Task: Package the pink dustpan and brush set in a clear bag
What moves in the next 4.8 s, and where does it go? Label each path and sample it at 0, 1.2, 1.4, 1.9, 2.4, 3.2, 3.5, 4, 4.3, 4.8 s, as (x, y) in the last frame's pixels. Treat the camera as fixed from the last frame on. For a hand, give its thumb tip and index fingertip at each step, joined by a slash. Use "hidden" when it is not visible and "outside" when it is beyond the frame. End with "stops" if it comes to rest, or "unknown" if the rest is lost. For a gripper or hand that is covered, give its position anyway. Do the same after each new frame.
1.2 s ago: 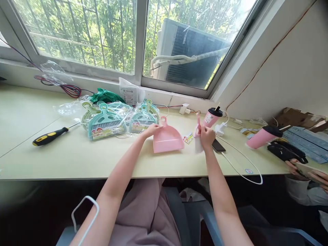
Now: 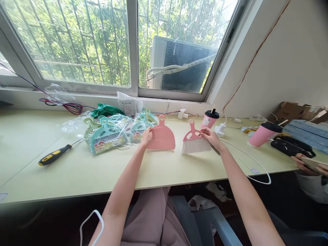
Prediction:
pink dustpan: (161, 137) (167, 138) (168, 138) (168, 139) (171, 137) (173, 140) (173, 141) (173, 143) (168, 141) (164, 134)
pink brush with white bristles: (195, 139) (168, 139) (168, 139) (168, 140) (171, 138) (173, 138) (173, 139) (173, 142) (168, 141) (165, 135)
left hand: (151, 131)/(155, 130) (165, 131)/(166, 136) (165, 131)/(165, 134) (166, 131)/(166, 134) (167, 129)/(168, 129) (172, 132)/(170, 133) (171, 133)/(170, 136) (172, 137)/(172, 137) (166, 140)/(165, 138) (164, 139)/(159, 130)
right hand: (199, 132)/(200, 131) (172, 132)/(172, 134) (172, 132)/(172, 135) (172, 132)/(173, 135) (175, 130)/(172, 125) (174, 129)/(173, 129) (174, 130)/(173, 130) (174, 132)/(173, 131) (182, 132)/(178, 131) (182, 141)/(176, 137)

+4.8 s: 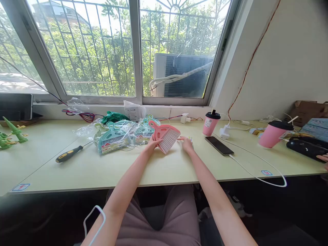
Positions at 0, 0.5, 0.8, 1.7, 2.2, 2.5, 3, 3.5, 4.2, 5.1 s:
pink dustpan: (165, 136) (162, 133) (163, 134) (160, 133) (166, 134) (167, 134) (168, 135) (168, 135) (168, 135) (175, 132)
pink brush with white bristles: (166, 137) (163, 134) (164, 134) (161, 134) (166, 134) (167, 134) (167, 134) (167, 134) (168, 134) (175, 131)
colorful paper label: (189, 140) (186, 143) (186, 145) (177, 137) (174, 141) (172, 142) (172, 142) (172, 142) (172, 142) (178, 139)
left hand: (164, 140)/(160, 132) (160, 137)/(158, 129) (161, 138)/(159, 130) (159, 137)/(156, 130) (167, 140)/(162, 130) (166, 142)/(162, 130) (167, 141)/(165, 130) (165, 140)/(165, 131) (166, 142)/(166, 131) (155, 141)/(159, 140)
right hand: (185, 144)/(178, 140) (186, 144)/(183, 139) (185, 147)/(186, 142) (175, 135)/(176, 138) (172, 139)/(172, 142) (171, 140)/(173, 144) (173, 138)/(173, 137) (172, 140)/(174, 136) (173, 140)/(175, 136) (178, 137)/(182, 134)

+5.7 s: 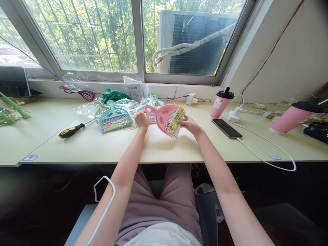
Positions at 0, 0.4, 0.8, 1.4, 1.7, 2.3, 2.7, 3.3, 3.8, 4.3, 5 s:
pink dustpan: (168, 119) (171, 118) (173, 116) (190, 107) (187, 111) (187, 111) (187, 110) (191, 110) (190, 110) (169, 115) (164, 122)
pink brush with white bristles: (169, 118) (171, 117) (173, 115) (190, 106) (187, 110) (187, 110) (187, 109) (191, 109) (190, 109) (169, 114) (164, 121)
colorful paper label: (176, 122) (177, 121) (179, 119) (195, 110) (193, 114) (192, 114) (192, 114) (195, 116) (194, 116) (176, 118) (169, 123)
clear plastic bag: hidden hidden hidden (156, 113) (144, 111) (143, 113) (161, 125) (166, 127) (149, 124) (145, 113) (156, 108)
left hand: (147, 112)/(148, 113) (147, 115)/(149, 113) (145, 118)/(146, 109) (151, 113)/(156, 108) (134, 109)/(128, 103) (138, 112)/(131, 106) (149, 114)/(151, 109) (175, 130)/(172, 134) (153, 120)/(156, 117) (144, 111)/(146, 113) (159, 113)/(160, 115)
right hand: (177, 121)/(177, 116) (178, 121)/(179, 115) (179, 119)/(182, 114) (194, 114)/(197, 112) (191, 116)/(195, 114) (191, 117)/(194, 114) (190, 116)/(194, 114) (193, 117)/(196, 115) (192, 117)/(195, 115) (177, 118)/(179, 112) (170, 123)/(171, 117)

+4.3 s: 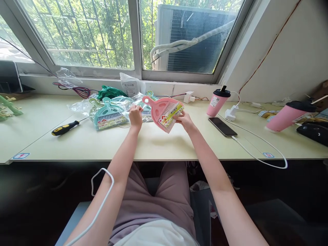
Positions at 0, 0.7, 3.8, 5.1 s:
pink dustpan: (165, 113) (160, 120) (166, 105) (184, 103)
pink brush with white bristles: (166, 112) (161, 119) (166, 105) (184, 102)
colorful paper label: (172, 116) (165, 121) (172, 113) (186, 110)
clear plastic bag: (141, 111) (152, 106) (168, 99) (182, 102)
left hand: (140, 109)/(142, 110) (155, 111)/(156, 113) (172, 108)/(176, 111) (181, 118)/(177, 114)
right hand: (172, 116)/(175, 111) (166, 121)/(167, 115) (174, 113)/(175, 111) (194, 110)/(195, 105)

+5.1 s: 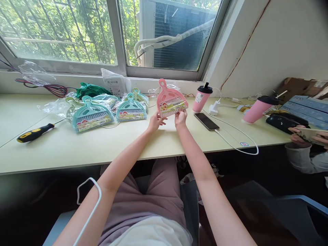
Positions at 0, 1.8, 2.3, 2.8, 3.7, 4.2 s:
pink dustpan: (171, 100) (162, 104) (163, 105) (164, 108) (163, 107) (142, 103)
pink brush with white bristles: (171, 100) (162, 103) (163, 104) (164, 107) (163, 106) (142, 102)
colorful paper label: (173, 107) (165, 109) (166, 111) (168, 113) (167, 114) (147, 107)
clear plastic bag: (169, 100) (164, 103) (165, 105) (166, 108) (165, 109) (144, 107)
left hand: (168, 116)/(165, 112) (152, 103)/(160, 103) (158, 107)/(158, 104) (163, 115)/(160, 108) (162, 116)/(159, 110) (140, 112)/(141, 107)
right hand: (181, 107)/(181, 102) (172, 106)/(172, 103) (172, 109)/(173, 103) (173, 110)/(174, 105) (174, 110)/(173, 108) (167, 111)/(170, 98)

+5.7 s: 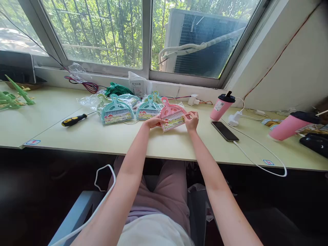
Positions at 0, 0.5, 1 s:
pink dustpan: (172, 115) (174, 117) (179, 109)
pink brush with white bristles: (172, 115) (174, 116) (179, 109)
colorful paper label: (173, 122) (175, 123) (177, 117)
clear plastic bag: (173, 117) (175, 118) (179, 111)
left hand: (168, 123)/(169, 118) (169, 121)/(170, 118) (173, 115)/(170, 112)

